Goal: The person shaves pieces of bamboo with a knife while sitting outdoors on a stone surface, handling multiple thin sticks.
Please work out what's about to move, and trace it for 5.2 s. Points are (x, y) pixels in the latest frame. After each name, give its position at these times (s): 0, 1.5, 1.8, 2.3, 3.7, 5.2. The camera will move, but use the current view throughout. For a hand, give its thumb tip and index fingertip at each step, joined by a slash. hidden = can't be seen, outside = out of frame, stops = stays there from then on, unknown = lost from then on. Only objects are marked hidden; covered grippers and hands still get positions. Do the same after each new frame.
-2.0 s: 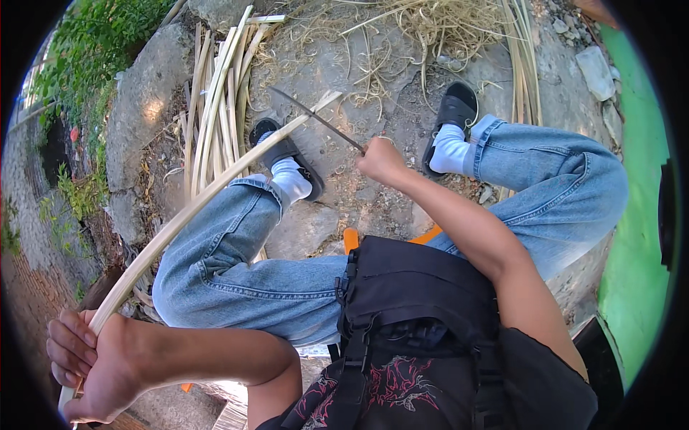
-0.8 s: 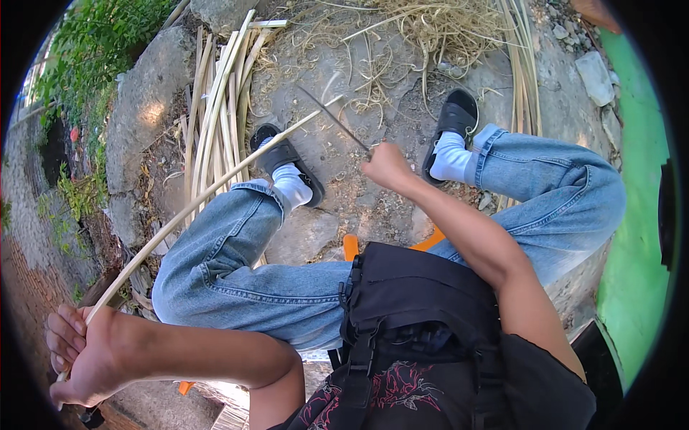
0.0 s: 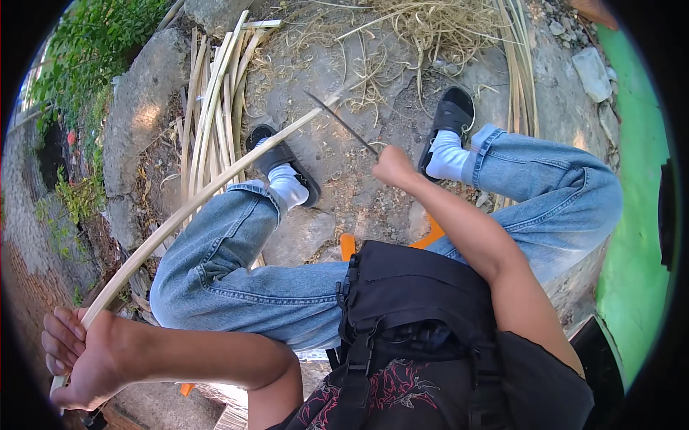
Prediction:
long pale bamboo strip: (183, 213) (189, 208) (189, 207) (190, 207) (170, 204) (181, 201)
long dark-bladed knife: (347, 127) (344, 125) (351, 123) (360, 125) (259, 147) (260, 145)
right hand: (366, 165)/(374, 167) (361, 165)/(369, 163) (366, 166)/(370, 166) (377, 164)/(383, 163) (324, 188)/(334, 189) (323, 186)/(330, 184)

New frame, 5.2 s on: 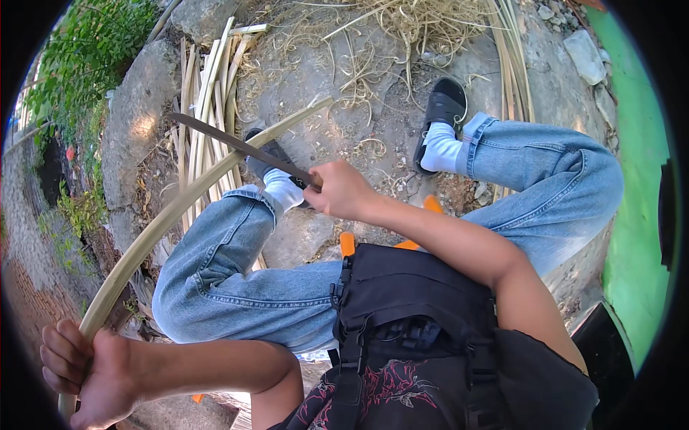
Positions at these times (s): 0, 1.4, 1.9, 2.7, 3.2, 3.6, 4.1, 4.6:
long pale bamboo strip: (175, 210) (165, 226) (158, 234) (159, 233) (157, 246) (161, 253) (160, 253) (150, 263)
long dark-bladed knife: (252, 150) (286, 134) (288, 158) (301, 134) (286, 138) (331, 122) (290, 138) (277, 140)
right hand: (317, 188)/(324, 185) (324, 170)/(335, 167) (320, 191)/(329, 190) (338, 171)/(342, 169) (326, 167)/(328, 164) (353, 152)/(358, 150) (319, 171)/(325, 168) (334, 165)/(340, 160)

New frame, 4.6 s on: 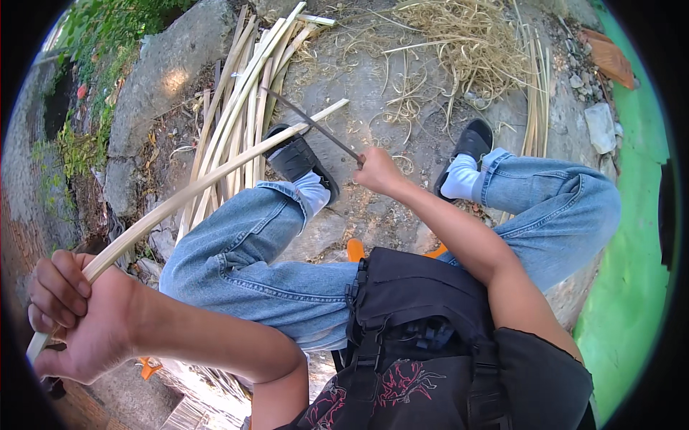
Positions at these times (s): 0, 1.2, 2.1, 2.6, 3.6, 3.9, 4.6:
long pale bamboo strip: (181, 198) (51, 247) (122, 262) (110, 223) (165, 311) (196, 320) (219, 308)
long dark-bladed knife: (321, 129) (303, 104) (258, 142) (362, 125) (249, 192) (286, 175) (257, 205)
right hand: (370, 168)/(375, 165) (364, 204)/(396, 206) (347, 218)/(364, 224) (372, 164)/(382, 170) (342, 266)/(357, 261) (359, 251)/(372, 246) (365, 292)/(367, 282)

